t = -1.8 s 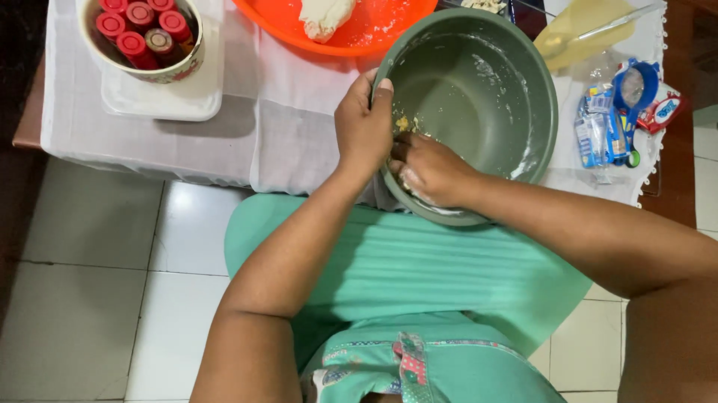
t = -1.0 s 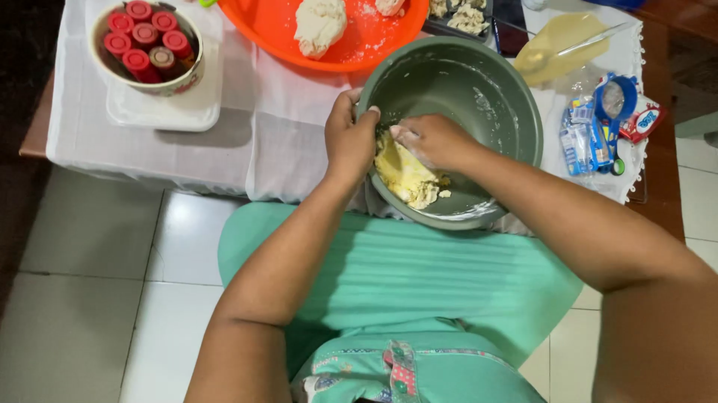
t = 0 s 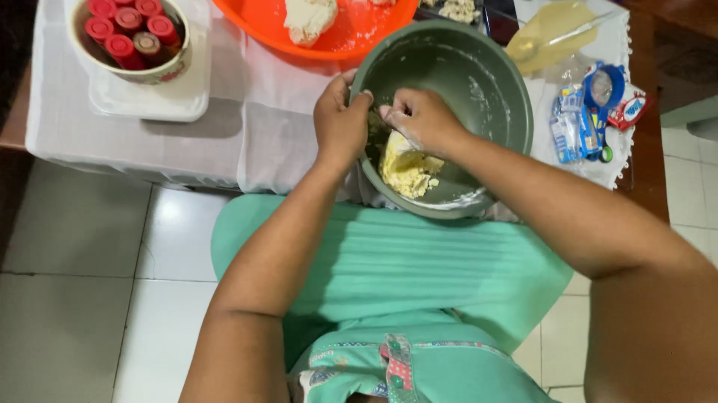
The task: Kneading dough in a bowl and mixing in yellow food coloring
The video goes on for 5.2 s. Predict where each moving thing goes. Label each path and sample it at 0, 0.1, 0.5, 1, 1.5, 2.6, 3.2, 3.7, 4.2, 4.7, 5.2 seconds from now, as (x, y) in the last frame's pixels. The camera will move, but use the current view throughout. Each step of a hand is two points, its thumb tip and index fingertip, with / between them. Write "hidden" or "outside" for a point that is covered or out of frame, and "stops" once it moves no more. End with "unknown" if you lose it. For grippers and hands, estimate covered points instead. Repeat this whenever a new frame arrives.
lump of yellow dough: (408, 167) (407, 171) (407, 187) (407, 165) (413, 187) (409, 187) (426, 135) (411, 174) (414, 170) (416, 182) (396, 175)
left hand: (364, 98)/(365, 73) (366, 96)/(366, 70) (374, 90)/(363, 69) (363, 107)/(357, 73) (374, 96)/(370, 70) (367, 99)/(361, 74) (377, 135)/(368, 95) (382, 122)/(374, 92) (379, 124)/(374, 90) (388, 123)/(370, 88) (358, 99)/(358, 59)
right hand: (385, 115)/(401, 124) (389, 140)/(396, 136) (362, 157)/(378, 158) (392, 128)/(389, 135) (374, 136)/(370, 132) (367, 159)/(376, 158) (442, 74)/(435, 87) (377, 113)/(385, 122) (397, 139)/(392, 139) (377, 137)/(379, 137) (385, 152)/(391, 152)

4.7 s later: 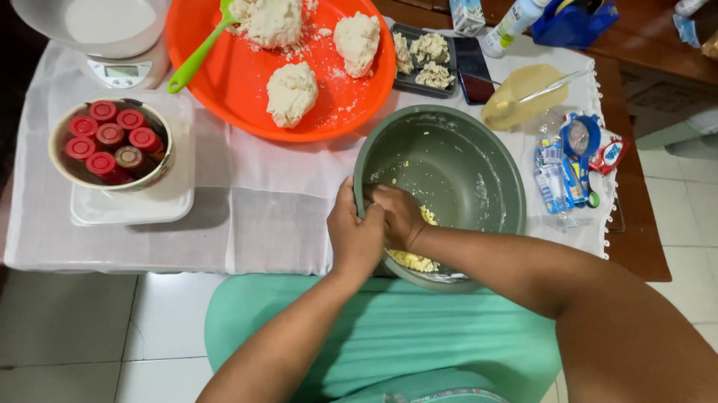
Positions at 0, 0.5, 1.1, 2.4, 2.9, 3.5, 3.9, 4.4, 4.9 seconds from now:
green plastic mixing bowl: (440, 197) (427, 198) (415, 198) (420, 196) (413, 187) (420, 187) (425, 194) (426, 197) (419, 198)
lump of yellow dough: (411, 255) (390, 251) (391, 252) (392, 254) (374, 243) (387, 239) (387, 243) (392, 248) (387, 259)
left hand: (378, 209)/(357, 173) (346, 189)/(343, 152) (346, 196)/(334, 166) (352, 200)/(335, 166) (335, 193)/(325, 163) (346, 197)/(327, 164) (347, 193)/(337, 159) (348, 189)/(341, 162) (341, 189)/(334, 158)
right hand: (368, 214)/(370, 211) (377, 230)/(383, 227) (354, 226)/(360, 219) (350, 211)/(357, 216) (364, 241)/(354, 227) (351, 212)/(356, 203) (370, 210)/(357, 214) (350, 193)/(353, 202) (363, 243)/(361, 244)

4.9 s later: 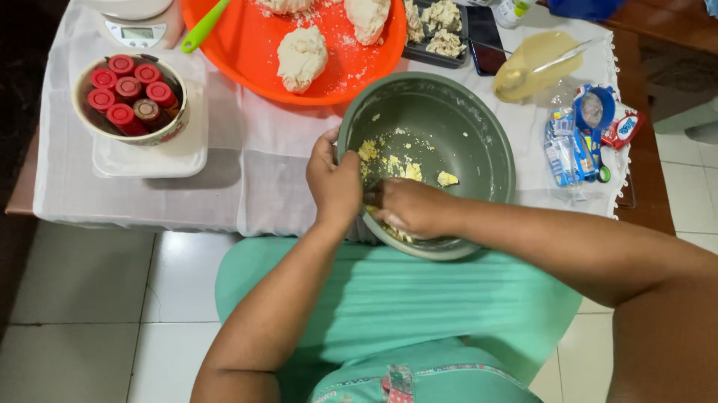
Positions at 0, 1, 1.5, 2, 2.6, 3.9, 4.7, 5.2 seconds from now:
green plastic mixing bowl: (426, 166) (481, 152) (460, 145) (421, 133) (419, 130) (414, 126) (422, 135) (420, 143)
lump of yellow dough: (394, 227) (414, 172) (406, 173) (383, 175) hidden (382, 203) (408, 183) (381, 191)
left hand: (350, 156)/(344, 125) (394, 164)/(403, 121) (387, 180)/(371, 153) (350, 124)/(341, 88) (344, 133)/(343, 94) (342, 145)/(327, 107) (348, 130)/(344, 111) (340, 136)/(336, 119)
right hand: (371, 211)/(369, 213) (433, 126)/(441, 143) (422, 139)/(428, 147) (379, 179)/(382, 134) (343, 168)/(343, 158) (354, 178)/(363, 165) (350, 175)/(351, 161) (357, 118)/(363, 155)

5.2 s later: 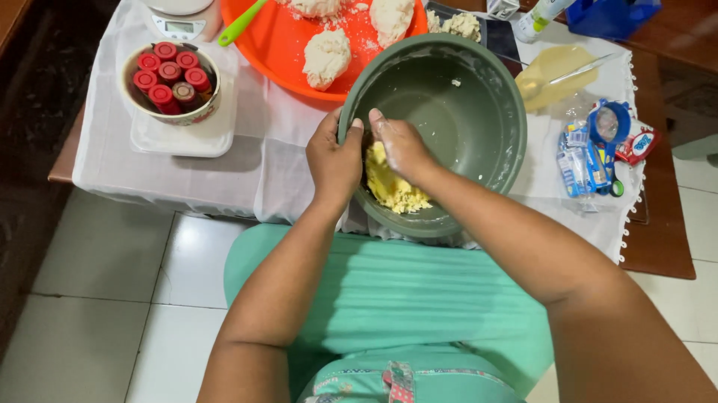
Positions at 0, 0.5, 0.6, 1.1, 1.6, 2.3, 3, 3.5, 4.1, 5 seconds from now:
green plastic mixing bowl: (433, 135) (440, 131) (440, 128) (446, 137) (452, 141) (444, 141) (446, 138) (467, 161) (459, 150) (438, 144)
lump of yellow dough: (393, 182) (397, 186) (398, 186) (402, 190) (404, 192) (408, 197) (404, 206) (410, 199) (403, 218) (404, 206)
left hand: (357, 124)/(354, 109) (369, 125)/(366, 106) (369, 124)/(365, 104) (360, 130)/(353, 105) (381, 127)/(376, 102) (370, 123)/(366, 99) (377, 136)/(366, 107) (389, 136)/(387, 110) (392, 139)/(388, 114) (364, 125)/(366, 99)
right hand: (374, 110)/(378, 147) (373, 189)/(388, 186) (369, 182)/(387, 181) (392, 159)/(390, 158) (380, 180)/(380, 160) (398, 173)/(398, 166) (374, 168)/(389, 175) (406, 164)/(402, 167) (382, 163)/(383, 166) (400, 176)/(394, 182)

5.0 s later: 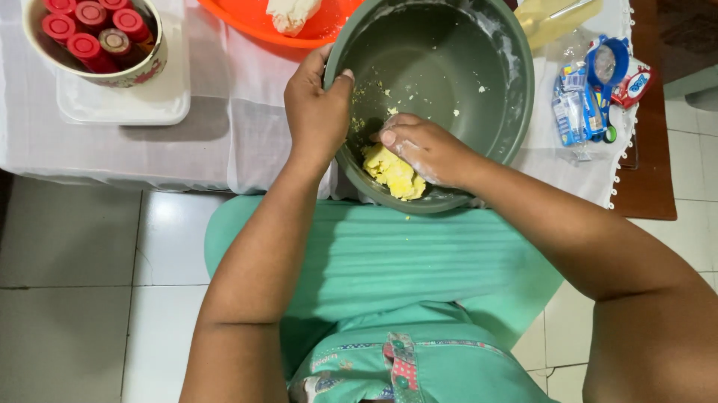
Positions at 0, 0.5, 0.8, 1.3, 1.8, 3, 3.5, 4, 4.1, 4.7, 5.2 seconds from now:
green plastic mixing bowl: (430, 98) (421, 89) stops
lump of yellow dough: (394, 170) (402, 157) (402, 157) (402, 157) (402, 157) (402, 157) (402, 157) (402, 157) (402, 157) (402, 157) (397, 162)
left hand: (344, 80)/(344, 48) (336, 81)/(334, 51) (330, 81)/(328, 52) (331, 82)/(328, 53) (331, 81)/(329, 54) (333, 82)/(329, 55) (333, 80)/(327, 53) (334, 80)/(329, 54) (334, 79)/(328, 53) (333, 78)/(330, 53) (328, 75)/(320, 48)
right hand: (388, 137)/(381, 144) (400, 110)/(409, 114) (428, 116)/(417, 108) (440, 222)/(430, 222) (415, 228)/(414, 222) (442, 199)/(435, 202) (418, 224)/(416, 222) (418, 231)/(414, 228) (418, 226)/(416, 226) (476, 127)/(439, 99) (387, 133)/(390, 141)

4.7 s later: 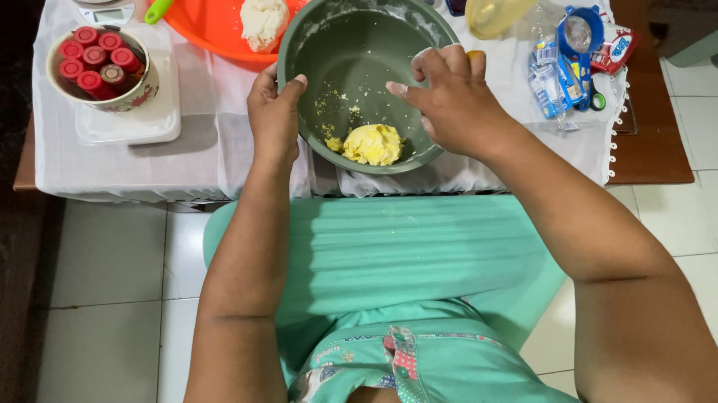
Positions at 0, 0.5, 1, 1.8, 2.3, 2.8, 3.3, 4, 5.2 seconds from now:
green plastic mixing bowl: (371, 81) (377, 82) (369, 83) (395, 107) (393, 108) (403, 112) (387, 103) (402, 101) (394, 106)
lump of yellow dough: (371, 144) (368, 151) (346, 154) (373, 155) (379, 185) (373, 156) (348, 153) (370, 145) (378, 154)
left hand: (298, 83)/(294, 62) (295, 82)/(286, 60) (297, 89)/(287, 70) (314, 88)/(308, 75) (320, 83)/(315, 70) (327, 108)/(320, 99) (311, 87)/(307, 83) (324, 101)/(310, 82) (306, 79)/(307, 70)
right hand: (436, 108)/(395, 87) (349, 124)/(360, 134) (350, 149)/(358, 146) (354, 128)/(351, 118) (333, 135)/(330, 126) (342, 80)/(347, 105) (345, 158)/(352, 152) (358, 105)/(376, 115) (355, 107)/(369, 113)

